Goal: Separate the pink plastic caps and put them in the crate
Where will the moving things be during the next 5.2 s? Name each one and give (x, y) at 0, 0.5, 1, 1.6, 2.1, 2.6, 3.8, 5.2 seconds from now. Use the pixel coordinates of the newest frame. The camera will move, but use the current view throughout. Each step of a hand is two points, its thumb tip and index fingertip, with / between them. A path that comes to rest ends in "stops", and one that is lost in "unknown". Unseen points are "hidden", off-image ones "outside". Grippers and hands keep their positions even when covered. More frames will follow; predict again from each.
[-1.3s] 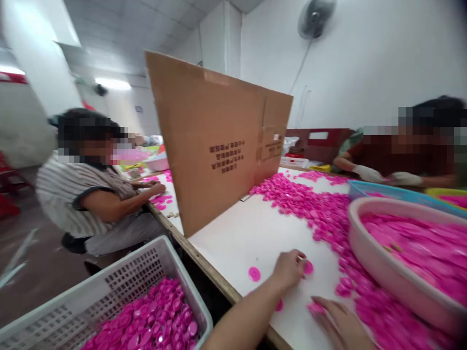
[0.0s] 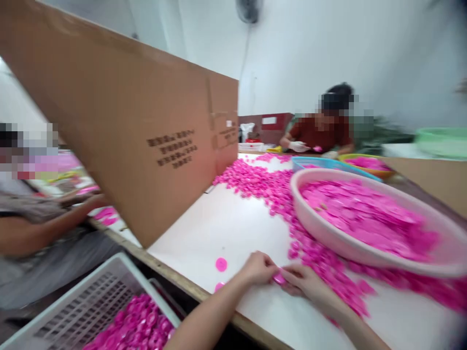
flat pink plastic lid: (279, 277) (275, 276) (272, 276) (271, 310) hidden hidden hidden hidden
flat pink plastic lid: (221, 264) (221, 264) (221, 264) (221, 264) (221, 264) (225, 261) (279, 284) (168, 275)
pink plastic cap: (279, 280) (277, 279) (275, 277) (271, 314) hidden hidden hidden hidden
pink plastic cap: hidden hidden hidden hidden (293, 249) (285, 274) (283, 289) (169, 281)
left hand: (276, 270)/(277, 274) (277, 280)/(271, 271) (276, 275)/(267, 273) (268, 320)/(265, 315) (150, 309)/(142, 291) (228, 262)/(227, 260) (288, 278)/(280, 275) (172, 278)/(171, 278)

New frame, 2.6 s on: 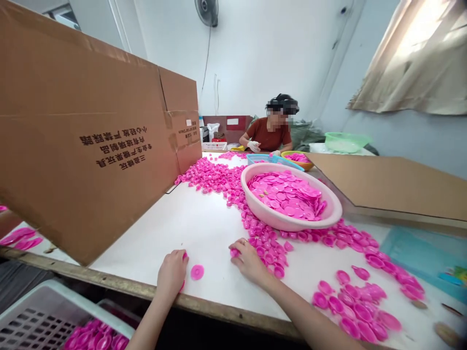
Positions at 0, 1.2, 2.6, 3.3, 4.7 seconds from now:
flat pink plastic lid: (185, 256) (231, 263) (115, 282) hidden hidden
flat pink plastic lid: (197, 272) (197, 272) (197, 272) (207, 268) (239, 258)
pink plastic cap: (234, 253) (233, 266) (114, 287) hidden hidden
left hand: (185, 255)/(186, 253) (236, 255)/(232, 255) (117, 283)/(117, 284) (207, 270)/(209, 267) (238, 245)/(238, 239)
right hand: (236, 256)/(230, 248) (233, 261)/(235, 260) unknown

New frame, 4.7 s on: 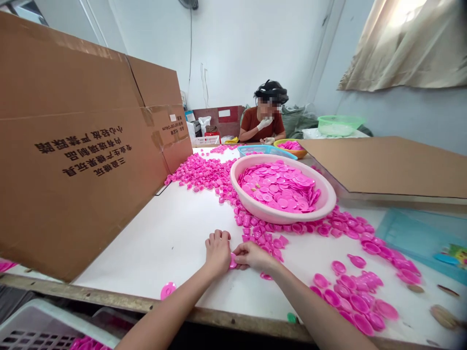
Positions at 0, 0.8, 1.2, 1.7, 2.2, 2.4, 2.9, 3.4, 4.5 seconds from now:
flat pink plastic lid: (232, 259) (223, 268) hidden hidden hidden hidden hidden hidden hidden
flat pink plastic lid: (169, 291) (169, 291) (169, 291) (177, 287) (214, 258) (213, 257) (229, 257) (231, 259) hidden
pink plastic cap: (233, 263) (223, 273) hidden hidden hidden hidden hidden hidden hidden
pink plastic cap: hidden hidden (247, 233) (246, 230) (228, 263) (229, 259) (230, 260) (231, 263) hidden
left hand: (230, 245)/(230, 239) (222, 246)/(224, 247) unknown
right hand: (234, 259)/(232, 258) (227, 261)/(225, 261) (248, 229)/(248, 229) (240, 233)/(241, 232) (231, 254)/(229, 256) (233, 249)/(229, 251) (230, 252)/(228, 254) (229, 252)/(231, 254) (242, 249)/(235, 252)

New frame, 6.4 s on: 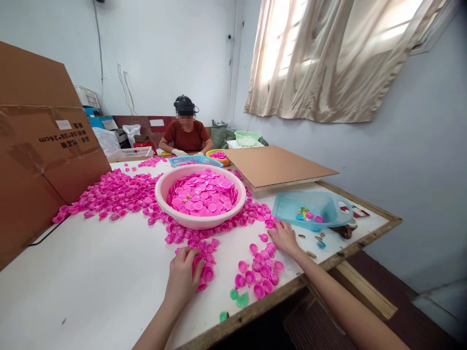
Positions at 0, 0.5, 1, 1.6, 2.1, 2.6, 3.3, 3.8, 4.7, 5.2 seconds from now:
pink plastic cap: hidden hidden hidden (180, 258) (163, 273) (187, 285) (190, 287) (192, 288) (161, 317) hidden
flat pink plastic lid: hidden hidden hidden (213, 264) (186, 278) (197, 260) (192, 283) (193, 285) (162, 311) hidden
left hand: (201, 259)/(201, 253) (199, 257)/(198, 250) (221, 284)/(219, 256) (179, 266)/(181, 247) (163, 254)/(166, 253) (183, 274)/(187, 278) (188, 259)/(185, 271) (192, 262)/(189, 261) (160, 283)/(162, 287) unknown
right hand: (271, 230)/(275, 222) (272, 224)/(274, 220) (251, 250)/(244, 245) (238, 239)/(237, 240) (187, 281)/(184, 288) (196, 258)/(196, 251) (186, 276)/(190, 274) (191, 287)/(192, 282) (171, 290)/(172, 289) (179, 199)/(180, 199)

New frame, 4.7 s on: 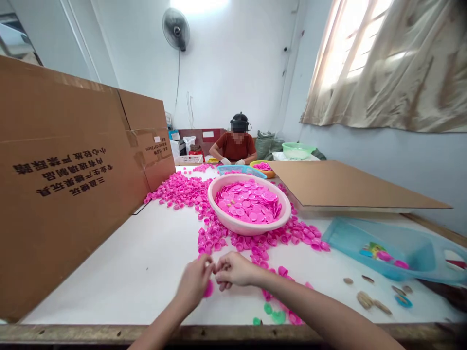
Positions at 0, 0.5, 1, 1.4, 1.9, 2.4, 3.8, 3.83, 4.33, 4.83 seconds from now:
small gold-wrapped piece: hidden (229, 198) (233, 199) (266, 266) (260, 262) (228, 251) (230, 253) (230, 253) (224, 240) (228, 250)
right hand: (217, 272)/(217, 272) (225, 202)/(227, 202) (229, 201)/(229, 202) (265, 274)/(258, 266) (339, 272)/(334, 269) (232, 246)/(227, 255) (232, 250)/(229, 253) (232, 251)/(229, 253) (243, 287)/(233, 291) unknown

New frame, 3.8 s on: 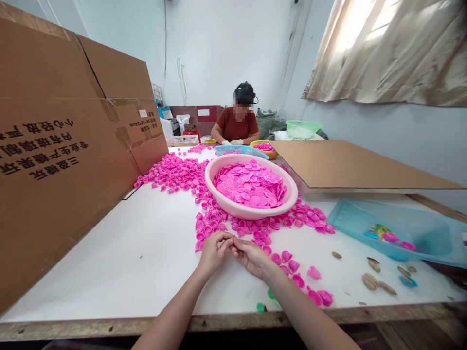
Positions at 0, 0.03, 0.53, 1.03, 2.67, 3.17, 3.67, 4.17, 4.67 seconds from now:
small gold-wrapped piece: (233, 243) (233, 243) (225, 228) (228, 241) hidden hidden hidden hidden hidden
handful of flat pink lids: hidden hidden hidden hidden hidden hidden (241, 198) (243, 186) (140, 258)
left hand: (233, 239)/(236, 238) (233, 239)/(236, 238) (226, 233)/(226, 228) (231, 250)/(228, 240) (216, 247)/(206, 228) (208, 237)/(198, 222) (207, 237)/(198, 222) (198, 230)/(190, 219) (116, 242)/(135, 232)
right hand: (235, 239)/(231, 241) (235, 239)/(232, 241) (257, 296)/(242, 297) unknown

